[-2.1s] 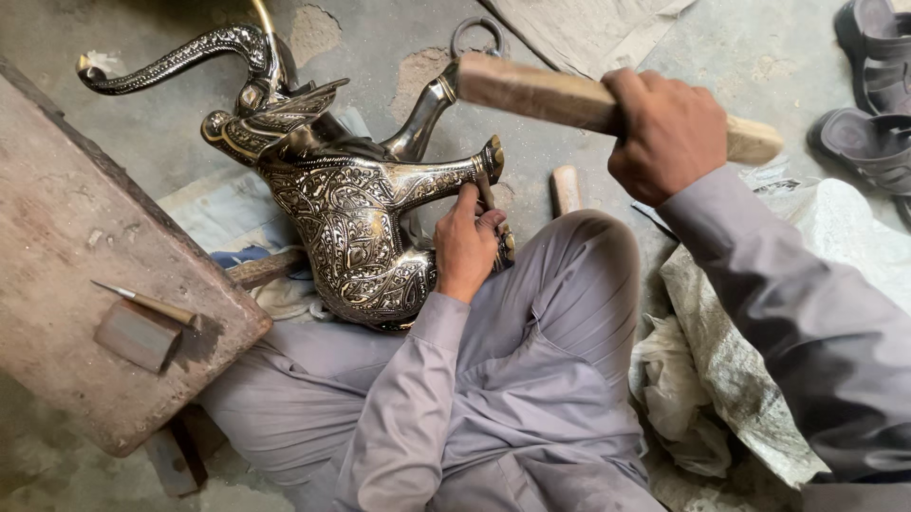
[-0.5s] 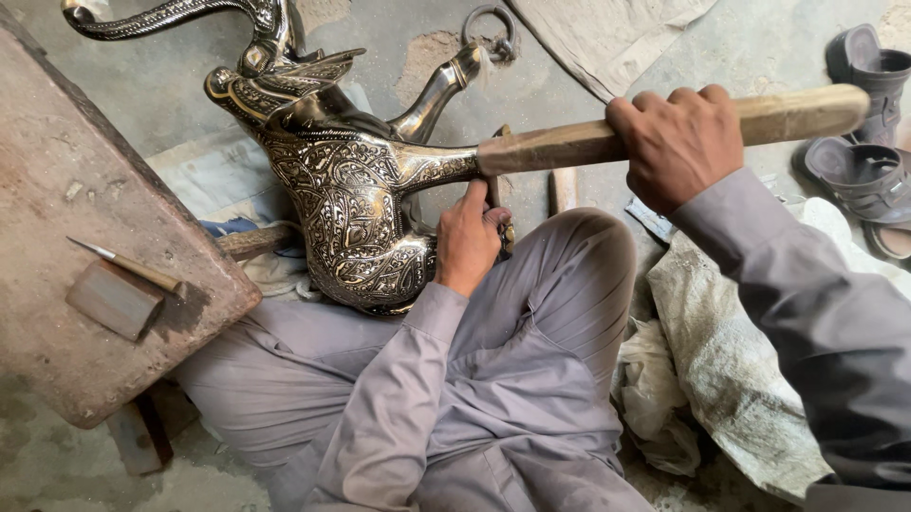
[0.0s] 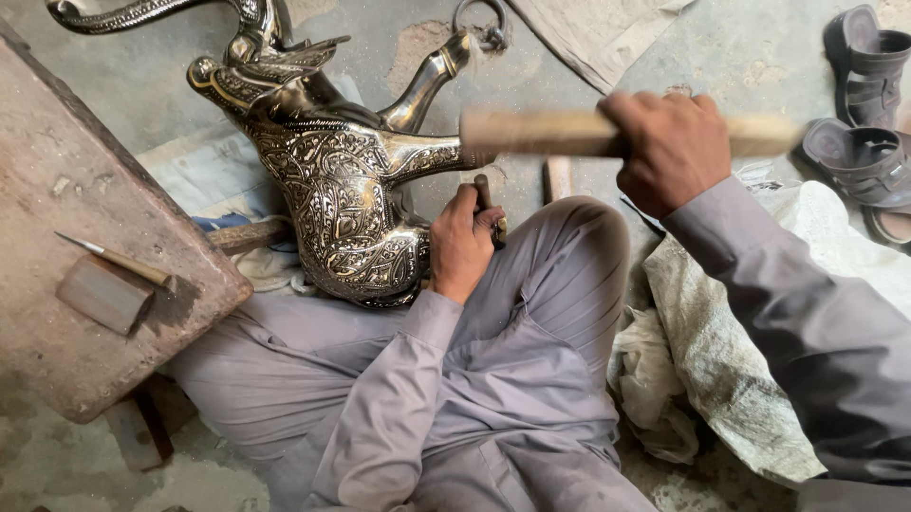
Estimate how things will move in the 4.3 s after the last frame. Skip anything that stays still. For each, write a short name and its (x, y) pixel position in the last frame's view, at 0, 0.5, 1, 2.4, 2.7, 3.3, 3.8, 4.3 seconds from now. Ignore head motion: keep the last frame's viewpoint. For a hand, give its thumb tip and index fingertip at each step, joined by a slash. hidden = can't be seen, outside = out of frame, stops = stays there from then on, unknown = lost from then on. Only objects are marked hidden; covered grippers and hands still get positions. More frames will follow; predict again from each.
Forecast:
long wooden mallet stick: (633, 134) (618, 146) (638, 165) (657, 179) (647, 187) (622, 184) (634, 205) (644, 186)
small engraving chisel: (487, 205) (490, 222) (489, 217) (488, 230) (486, 235) (486, 235) (487, 244) (471, 228)
left hand: (510, 194)/(481, 192) (510, 211)/(489, 200) (505, 210)/(491, 197) (507, 220)/(494, 211) (504, 225)/(495, 215) (502, 226)/(493, 220) (502, 233)/(493, 221) (490, 221)/(472, 217)
right hand: (632, 134)/(614, 119) (627, 154)/(613, 130) (629, 166)/(617, 151) (637, 172)/(629, 170) (638, 181)/(629, 172) (625, 206)/(629, 169) (636, 218)/(633, 186) (647, 189)/(643, 172)

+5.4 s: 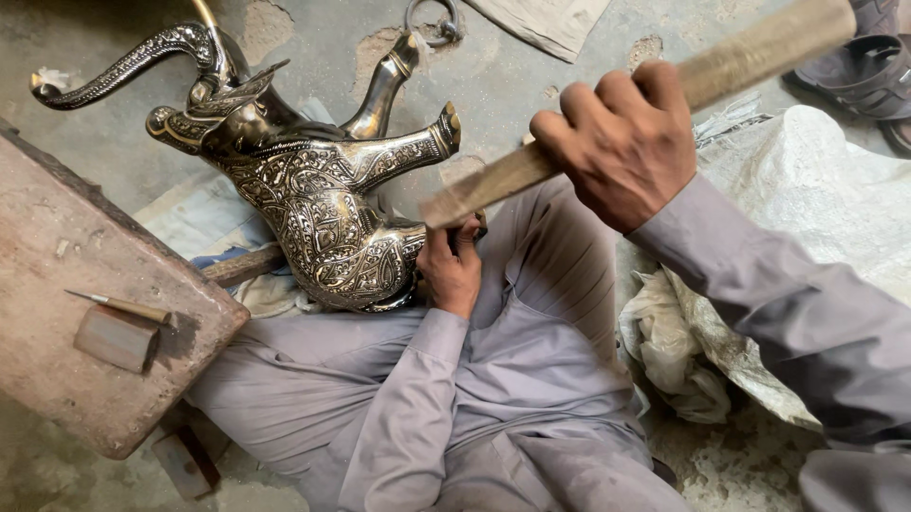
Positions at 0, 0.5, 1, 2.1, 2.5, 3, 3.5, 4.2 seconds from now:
long wooden mallet stick: (626, 121) (611, 133) (604, 144) (615, 144) (639, 127) (646, 154) (676, 170) outside
small engraving chisel: (455, 233) (456, 238) (456, 242) (469, 212) (470, 212) (401, 223) (325, 236) (281, 151)
left hand: (475, 212)/(459, 208) (480, 213)/(455, 202) (481, 212)/(467, 208) (479, 207)/(477, 186) (482, 205)/(471, 196) (499, 218)/(497, 204) (342, 228)/(333, 229) (299, 137)/(276, 144)
right hand: (556, 133)/(570, 134) (548, 135)/(557, 136) (555, 134)/(568, 137) (607, 146)/(600, 132) (610, 126)/(609, 125) (618, 148)/(622, 151) (644, 196)/(678, 184) (512, 13)/outside

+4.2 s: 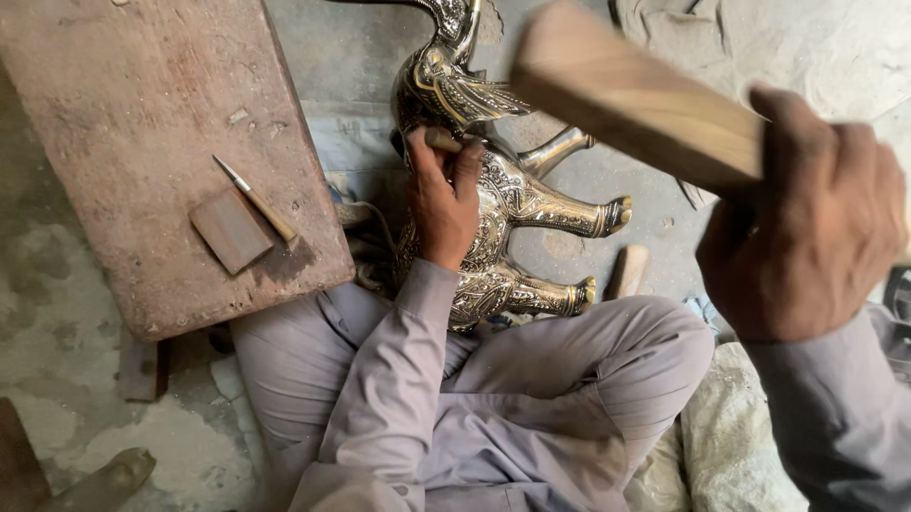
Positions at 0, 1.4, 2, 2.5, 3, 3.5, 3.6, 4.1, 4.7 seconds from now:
long wooden mallet stick: (740, 154) (648, 174) (616, 179) (584, 171) (547, 167) (526, 172) (642, 182) (638, 189) (701, 180)
small engraving chisel: (450, 144) hidden hidden hidden hidden hidden hidden hidden (398, 189)
left hand: (477, 144)/(446, 134) (491, 143)/(474, 129) (489, 146)/(470, 126) (485, 142)/(474, 129) (485, 138)/(463, 120) (486, 148)/(472, 133) (483, 145)/(464, 131) (470, 146)/(463, 142) (417, 186)/(397, 177)
right hand: (773, 192)/(773, 112) (618, 164)/(546, 106) (603, 187)/(533, 124) (599, 178)/(536, 117) (576, 177)/(522, 96) (570, 189)/(532, 109) (608, 175)/(540, 111) (592, 183)/(542, 123) (718, 202)/(711, 131)

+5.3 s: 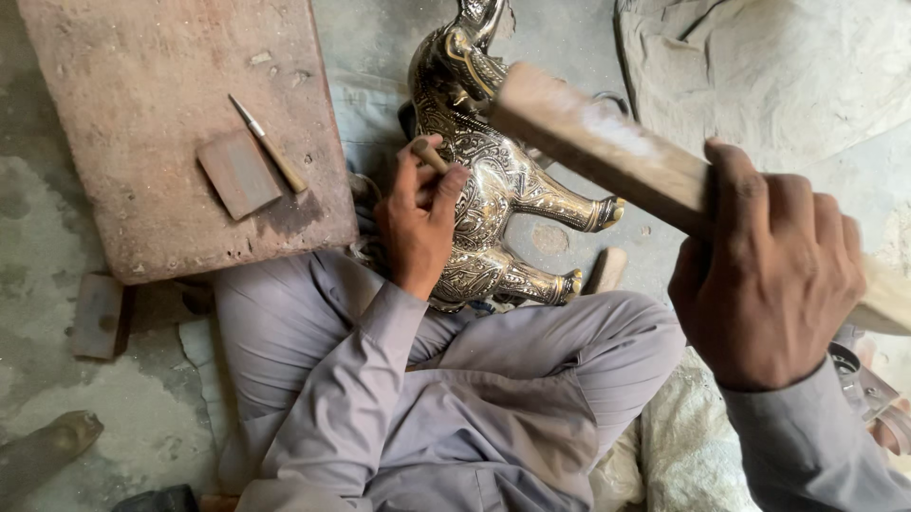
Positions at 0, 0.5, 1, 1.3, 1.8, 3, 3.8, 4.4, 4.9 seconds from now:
long wooden mallet stick: (705, 199) (677, 190) (643, 337) (611, 347) (622, 314) (585, 308) (664, 282) (697, 207) (633, 252)
small engraving chisel: (436, 161) (466, 160) (536, 181) (536, 198) (534, 202) (513, 202) (494, 144) (476, 144) (484, 155)
left hand: (462, 172)/(437, 144) (487, 169)/(463, 157) (529, 203)/(554, 163) (516, 207)/(540, 187) (526, 200)/(545, 195) (478, 204)/(531, 192) (497, 170)/(495, 127) (481, 167)/(469, 136) (481, 177)/(483, 139)
right hand: (715, 203)/(729, 145) (631, 157)/(641, 122) (604, 344)/(620, 332) (577, 354)/(605, 325) (591, 331)/(619, 304) (567, 326)/(600, 292) (623, 313)/(683, 258) (654, 217)/(732, 166) (613, 271)/(624, 217)

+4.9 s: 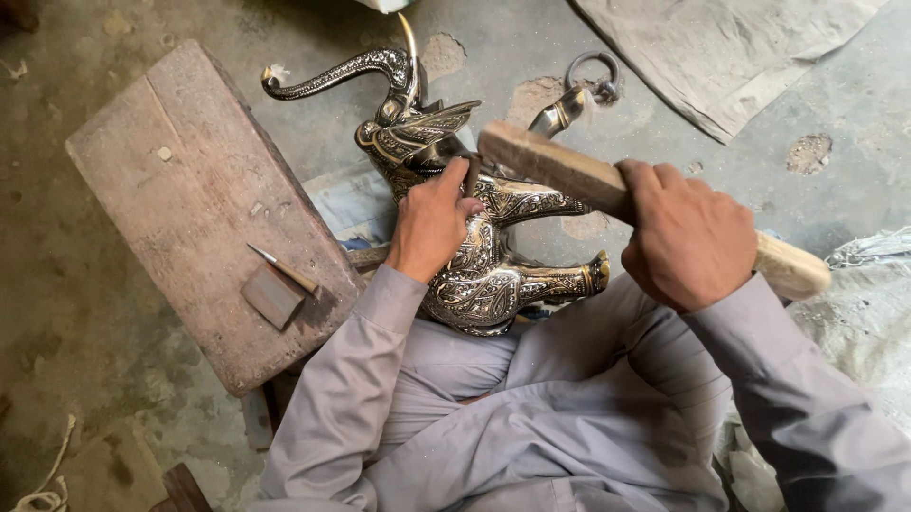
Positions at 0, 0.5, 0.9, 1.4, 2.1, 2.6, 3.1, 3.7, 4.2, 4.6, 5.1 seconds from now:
long wooden mallet stick: (652, 208) (640, 218) (634, 183) (626, 225) (662, 280) (681, 296) (645, 257) (660, 304) (659, 302) (664, 305) (640, 343)
small engraving chisel: (471, 181) (474, 187) (468, 189) (480, 196) (469, 207) (510, 233) (506, 236) (508, 248) (505, 252) (499, 261) (513, 264)
left hand: (479, 200)/(463, 168) (478, 206)/(466, 176) (476, 208)/(468, 176) (478, 212)/(479, 182) (486, 224)/(466, 203) (513, 251)/(507, 222) (509, 255)/(497, 231) (506, 264)/(508, 235) (498, 268)/(504, 241) (493, 271)/(502, 243) (501, 277)/(512, 252)
right hand: (639, 235)/(626, 177) (636, 236)/(623, 188) (630, 220)/(653, 155) (623, 253)/(632, 194) (650, 320)/(678, 254) (672, 339)/(696, 259) (657, 293)/(673, 213) (656, 320)/(645, 259) (647, 331)/(653, 264) (652, 349)/(694, 275) (617, 376)/(637, 304)

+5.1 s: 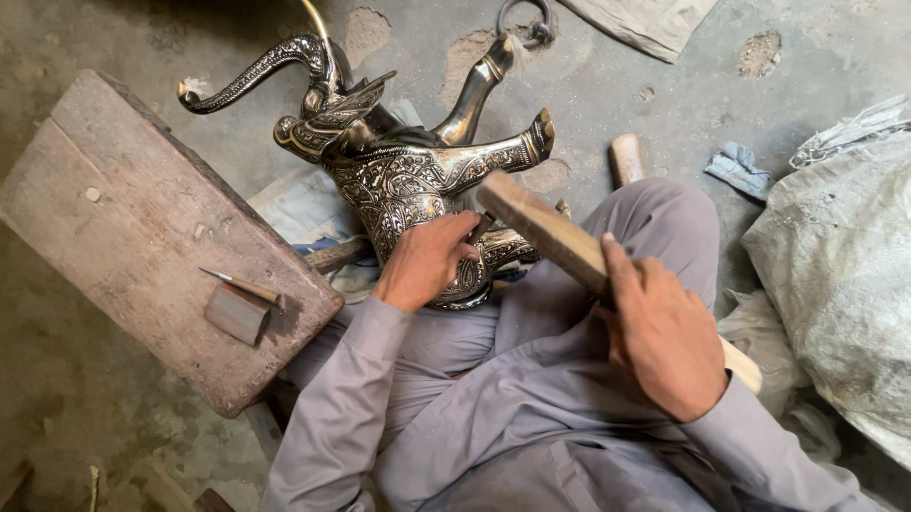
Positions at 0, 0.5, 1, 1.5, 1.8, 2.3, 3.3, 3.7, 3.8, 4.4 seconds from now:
long wooden mallet stick: (615, 282) (594, 307) (750, 247) (796, 221) (765, 219) (617, 101) (389, 153) (387, 193) (387, 159) (409, 144)
small engraving chisel: (478, 230) (483, 242) (400, 266) (402, 311) (398, 302) (405, 272) (404, 265) (412, 259) (415, 265) hidden
left hand: (470, 246)/(475, 218) (465, 253)/(488, 237) (417, 268)/(400, 257) (419, 309)/(408, 306) (416, 291)/(402, 289) (409, 247)/(395, 253) (406, 232)/(402, 229) (415, 230)/(414, 232) (422, 231)/(413, 234) (426, 228)/(415, 233)
right hand: (600, 318)/(604, 243) (589, 350)/(603, 276) (714, 295)/(751, 257) (755, 239)/(805, 224) (730, 219)/(769, 195) (660, 111)/(624, 94) (358, 231)/(347, 210) (360, 220)/(346, 213) (359, 220)/(341, 212) (373, 212)/(359, 205)

